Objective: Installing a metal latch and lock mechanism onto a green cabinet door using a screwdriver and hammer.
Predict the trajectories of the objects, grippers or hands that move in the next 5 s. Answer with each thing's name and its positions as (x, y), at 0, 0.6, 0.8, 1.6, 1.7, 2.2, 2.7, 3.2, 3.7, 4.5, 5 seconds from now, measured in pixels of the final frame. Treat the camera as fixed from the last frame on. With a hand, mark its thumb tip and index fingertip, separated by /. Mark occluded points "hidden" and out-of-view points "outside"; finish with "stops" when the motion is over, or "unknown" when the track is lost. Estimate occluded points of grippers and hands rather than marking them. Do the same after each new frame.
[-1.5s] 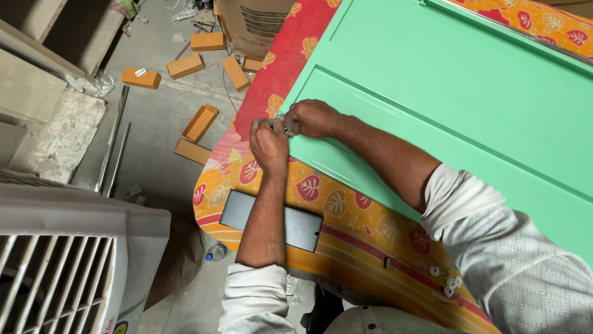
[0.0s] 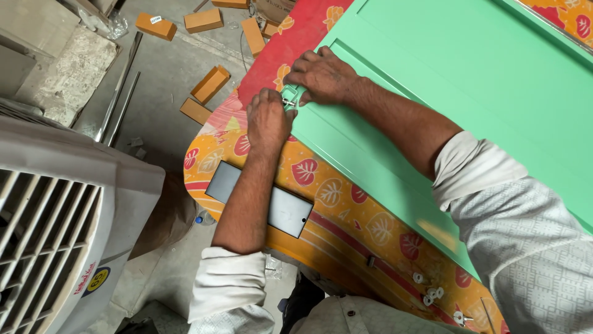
small metal rod guide bolt: (290, 102) (287, 104) (287, 109) (292, 109) (295, 104) (329, 110) (329, 110) (329, 110) (329, 110) hidden hidden
small metal rod guide bolt: (461, 318) (461, 318) (461, 318) (461, 318) (461, 318) (461, 318) (461, 318) (461, 318) (504, 307) outside outside
small white washer: hidden hidden hidden hidden hidden hidden (432, 273) (418, 249) (426, 243) outside outside
left hand: (295, 114)/(277, 99) (287, 112)/(279, 96) (286, 103)/(277, 106) (289, 98)/(278, 95) (287, 94)/(282, 94) (388, 186)/(383, 177) (438, 285)/(425, 274) (426, 252)/(421, 243) (428, 245)/(426, 239) outside outside
right hand: (303, 108)/(290, 82) (299, 106)/(291, 83) (296, 116)/(300, 110) (296, 117)/(299, 111) (301, 115)/(304, 109) (426, 218)/(422, 211) (464, 302)/(461, 291) (501, 331)/(507, 320) (509, 311)/(506, 302) outside outside

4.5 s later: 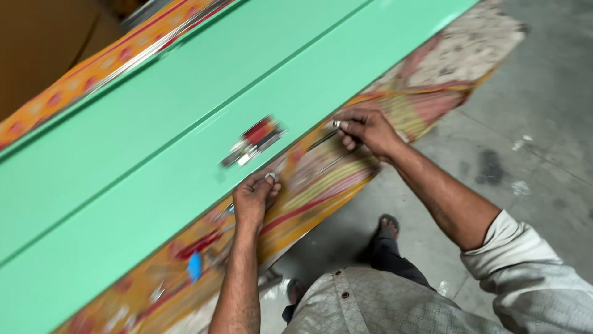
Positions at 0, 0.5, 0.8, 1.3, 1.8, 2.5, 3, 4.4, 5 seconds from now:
small metal rod guide bolt: (337, 124) (489, 23) outside outside outside (504, 10) (507, 9) outside outside
small white washer: (271, 176) (436, 38) (493, 1) hidden hidden hidden hidden hidden hidden
left hand: (270, 177)/(272, 173) (439, 36)/(436, 38) (497, 1)/(490, 4) (485, 19)/(482, 20) (479, 29)/(476, 27) (479, 30)/(472, 31) (480, 31)/(477, 34) (490, 25)/(484, 26) (492, 22)/(487, 20)
right hand: (344, 124)/(336, 119) (490, 29)/(484, 29) outside outside (498, 13)/(498, 11) (497, 18)/(499, 22) (497, 19)/(499, 23) (498, 20)/(501, 23) (506, 2)/(507, 7)

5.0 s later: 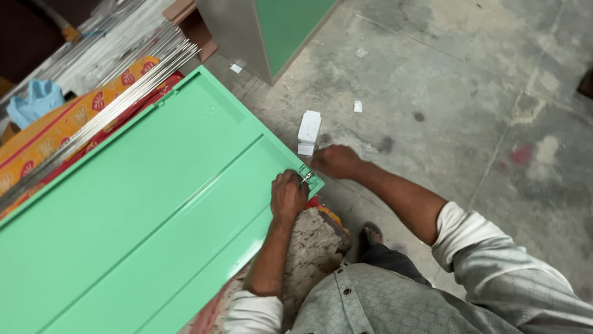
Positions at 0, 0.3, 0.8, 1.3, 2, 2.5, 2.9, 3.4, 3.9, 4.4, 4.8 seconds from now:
long thin steel rod: hidden hidden hidden hidden (79, 115) (274, 112) (344, 71) (408, 75) (425, 67) (425, 57) (417, 54)
small metal rod guide bolt: (308, 176) (325, 158) hidden hidden hidden (363, 124) stops
left hand: (304, 185)/(300, 181) (307, 178)/(302, 172) (305, 164)/(295, 175) (332, 177)/(323, 187) (261, 110)/(263, 126) (242, 100)/(235, 118) (277, 122)/(272, 122) (335, 140)/(344, 140) (330, 155)/(338, 155) (312, 183)/(310, 193) (329, 166)/(327, 170)
right hand: (314, 165)/(322, 163) (356, 123)/(363, 125) (313, 89)/(315, 88) (201, 63)/(193, 57) (194, 41)/(197, 45) (403, 29)/(399, 30) (382, 41)/(383, 46) (436, 47)/(437, 49) (447, 43)/(458, 40) (447, 30)/(454, 28) (443, 26)/(450, 23)

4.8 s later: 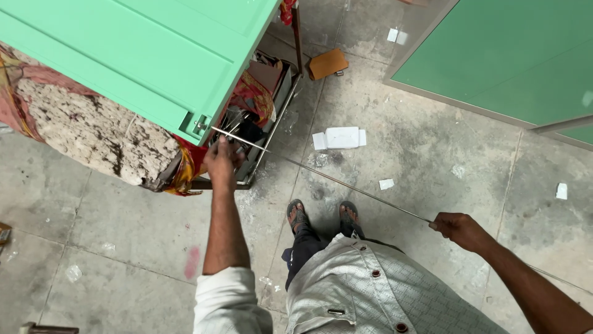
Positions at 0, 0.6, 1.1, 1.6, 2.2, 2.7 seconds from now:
long thin steel rod: (380, 200) (378, 205) (379, 199) (379, 195) (305, 180) (356, 177)
left hand: (223, 139)/(225, 142) (222, 137)/(224, 137) (202, 133)/(194, 136) (199, 134)/(196, 134) (213, 137)/(209, 140) (211, 132)/(207, 134)
right hand: (432, 226)/(440, 234) (425, 227)/(433, 237) (431, 220)/(442, 230) (436, 217)/(446, 227) (252, 158)/(260, 165) (440, 205)/(443, 213)

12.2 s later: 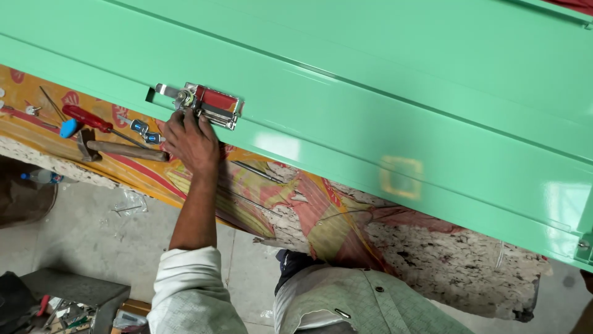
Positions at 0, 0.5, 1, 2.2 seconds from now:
left hand: (204, 119)/(190, 110) (206, 118)/(193, 110) (154, 132)/(149, 123) (26, 115)/(31, 115)

